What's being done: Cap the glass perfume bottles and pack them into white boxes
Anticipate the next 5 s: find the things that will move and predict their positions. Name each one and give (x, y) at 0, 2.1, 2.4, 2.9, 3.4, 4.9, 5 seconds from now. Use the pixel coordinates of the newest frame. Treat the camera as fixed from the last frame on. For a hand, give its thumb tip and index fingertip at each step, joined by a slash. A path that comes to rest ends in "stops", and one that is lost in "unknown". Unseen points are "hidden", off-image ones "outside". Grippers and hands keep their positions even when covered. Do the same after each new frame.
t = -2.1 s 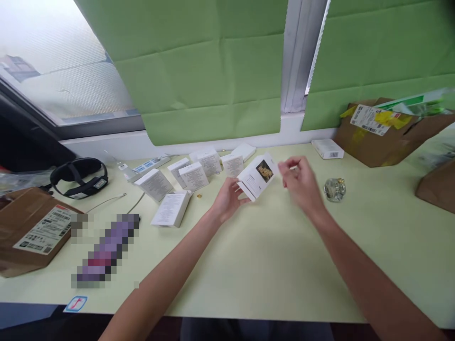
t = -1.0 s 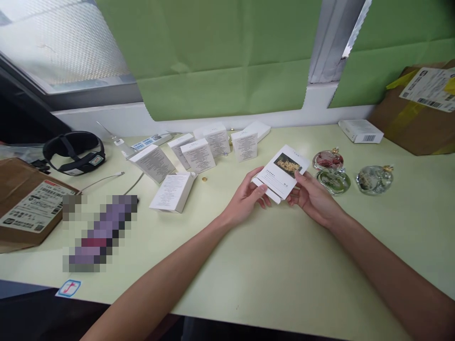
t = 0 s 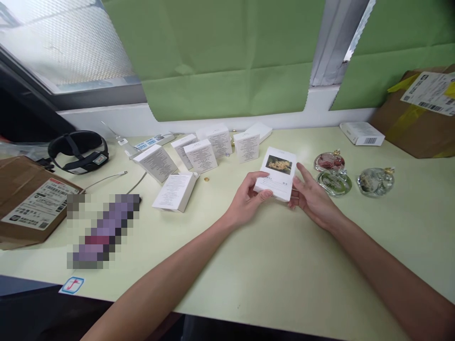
white perfume box with flower picture: (277, 174) (282, 165) stops
clear glass perfume bottle: (375, 183) (369, 174) (246, 204) (262, 194) (258, 195) stops
small gold collar ring: (207, 179) hidden hidden (244, 177) (250, 180) (266, 197) (259, 191)
left hand: (272, 191)/(268, 177) (205, 180)/(211, 182) (223, 169)/(227, 168) (243, 175)/(248, 173) (253, 185)/(255, 179) (267, 204)/(268, 195) (263, 198)/(261, 189)
right hand: (291, 181)/(292, 163) (365, 194)/(356, 179) (256, 201)/(254, 196) (270, 195)/(267, 188) (266, 203)/(266, 182) (278, 189)/(274, 181) (273, 193)/(274, 177)

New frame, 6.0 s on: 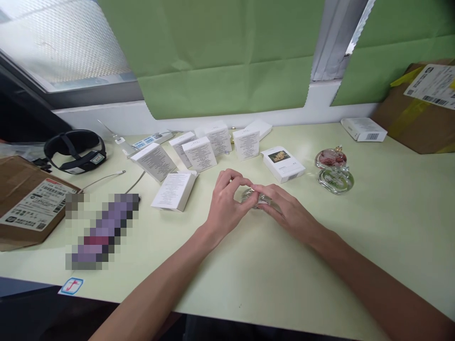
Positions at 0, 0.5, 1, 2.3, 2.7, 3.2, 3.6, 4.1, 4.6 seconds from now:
gold perfume cap: (232, 142) (232, 142) (232, 142) (232, 142) (232, 142) (232, 142) (232, 142) (240, 145) (256, 151)
left hand: (254, 191)/(254, 188) (253, 194)/(258, 187) (253, 193)/(258, 187) (261, 204)/(264, 185) (255, 204)/(257, 175) (229, 163)/(233, 157) (231, 125)/(235, 125) (244, 134)/(240, 132) (256, 151)/(257, 136)
right hand: (262, 208)/(251, 187) (263, 208)/(252, 187) (264, 206)/(253, 188) (265, 204)/(253, 191) (269, 202)/(259, 185) stops

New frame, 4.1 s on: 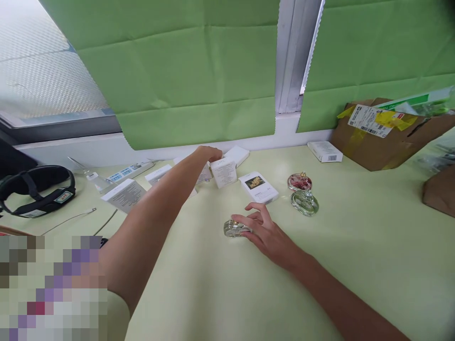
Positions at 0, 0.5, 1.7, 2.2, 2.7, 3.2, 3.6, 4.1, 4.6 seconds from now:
white perfume box with flower picture: (258, 188) (258, 188) (258, 188) (258, 188) (265, 187) (260, 183) (241, 192) (230, 189) (231, 196)
clear glass perfume bottle: (237, 228) (238, 228) (241, 230) (252, 212) (249, 230) stops
gold perfume cap: (216, 177) (225, 190) (236, 219) (256, 196) (248, 220) stops
plain white cardboard inner sleeve: (237, 154) (237, 154) (237, 154) (237, 154) (237, 154) (237, 154) (237, 154) (231, 160) (267, 139)
left hand: (224, 162)/(220, 160) (225, 190)/(227, 176) (239, 227)/(240, 212) (241, 191)/(237, 187) (266, 184)/(257, 167) (270, 194)/(269, 167) (242, 202)/(252, 166) (225, 189)/(233, 174) (236, 184)/(248, 178)
right hand: (247, 232)/(232, 219) (247, 233)/(232, 221) (247, 235)/(233, 217) (260, 217)/(253, 192) (256, 233)/(244, 206) (259, 243)/(251, 201) (260, 139)/(261, 132) (245, 168)/(225, 158) (265, 140)/(262, 131)

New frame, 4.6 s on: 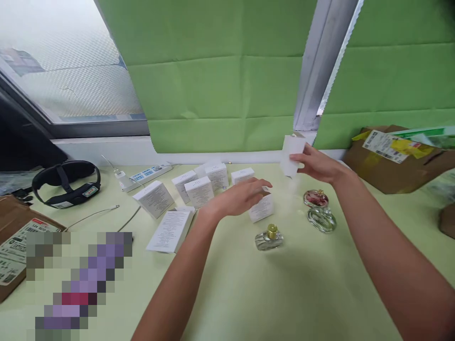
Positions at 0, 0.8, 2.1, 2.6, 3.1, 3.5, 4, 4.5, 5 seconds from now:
white perfume box with flower picture: (261, 207) (270, 214) (290, 233) (291, 233) (290, 231) (293, 235) (292, 236) (287, 237) (280, 235)
plain white cardboard inner sleeve: (292, 155) (317, 171) (276, 180) (280, 178) (274, 176) (274, 182) (273, 184) (272, 184) (270, 179)
left hand: (264, 196)/(274, 190) (251, 186)/(251, 185) (261, 192)/(265, 184) (263, 194)/(273, 190) (268, 199)/(272, 187) (271, 201)/(276, 185) (272, 194)/(275, 183) (268, 191)/(270, 180) (264, 194)/(265, 179)
right hand: (290, 157)/(285, 147) (336, 174)/(303, 155) (280, 193)/(267, 178) (285, 182)/(277, 173) (283, 181)/(273, 169) (279, 188)/(268, 179) (284, 188)/(273, 184) (281, 188)/(273, 179) (278, 186)/(271, 178)

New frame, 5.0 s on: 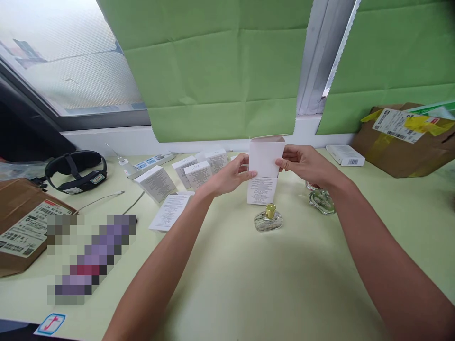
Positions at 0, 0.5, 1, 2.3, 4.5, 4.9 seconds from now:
white perfume box with flower picture: (262, 190) (260, 190) (265, 186) (268, 187) (273, 195) (273, 197)
clear glass perfume bottle: (269, 222) (269, 222) (269, 222) (269, 222) (276, 166) (274, 172)
gold perfume cap: (271, 210) (271, 210) (271, 210) (271, 210) (295, 151) (289, 157)
plain white cardboard inner sleeve: (266, 157) (263, 160) (266, 169) (268, 172) hidden hidden
left hand: (259, 173)/(261, 160) (260, 176)/(260, 157) (265, 175)/(263, 174) (258, 179)/(267, 172) (267, 181)/(272, 178) unknown
right hand: (274, 164)/(267, 158) (273, 167)/(268, 163) (272, 169)/(269, 166) (266, 173)/(269, 175) (284, 169)/(283, 164) (282, 174)/(282, 173)

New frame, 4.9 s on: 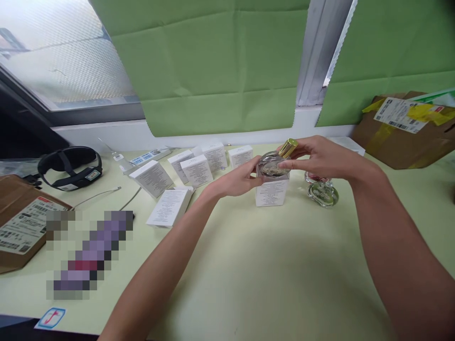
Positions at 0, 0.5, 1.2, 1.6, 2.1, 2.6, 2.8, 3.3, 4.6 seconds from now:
clear glass perfume bottle: (272, 164) (270, 171) (270, 177) hidden hidden hidden hidden hidden hidden
gold perfume cap: (287, 149) (279, 159) (276, 174) (274, 178) (271, 182) (272, 181) (272, 182) (272, 181) hidden
right hand: (280, 166)/(281, 166) (276, 176)/(281, 175) (275, 171)/(270, 174) (270, 182)/(269, 187) (290, 158)/(285, 158) (287, 187)/(282, 183) (283, 182)/(284, 182) (281, 181)/(280, 178) (288, 184)/(277, 176)

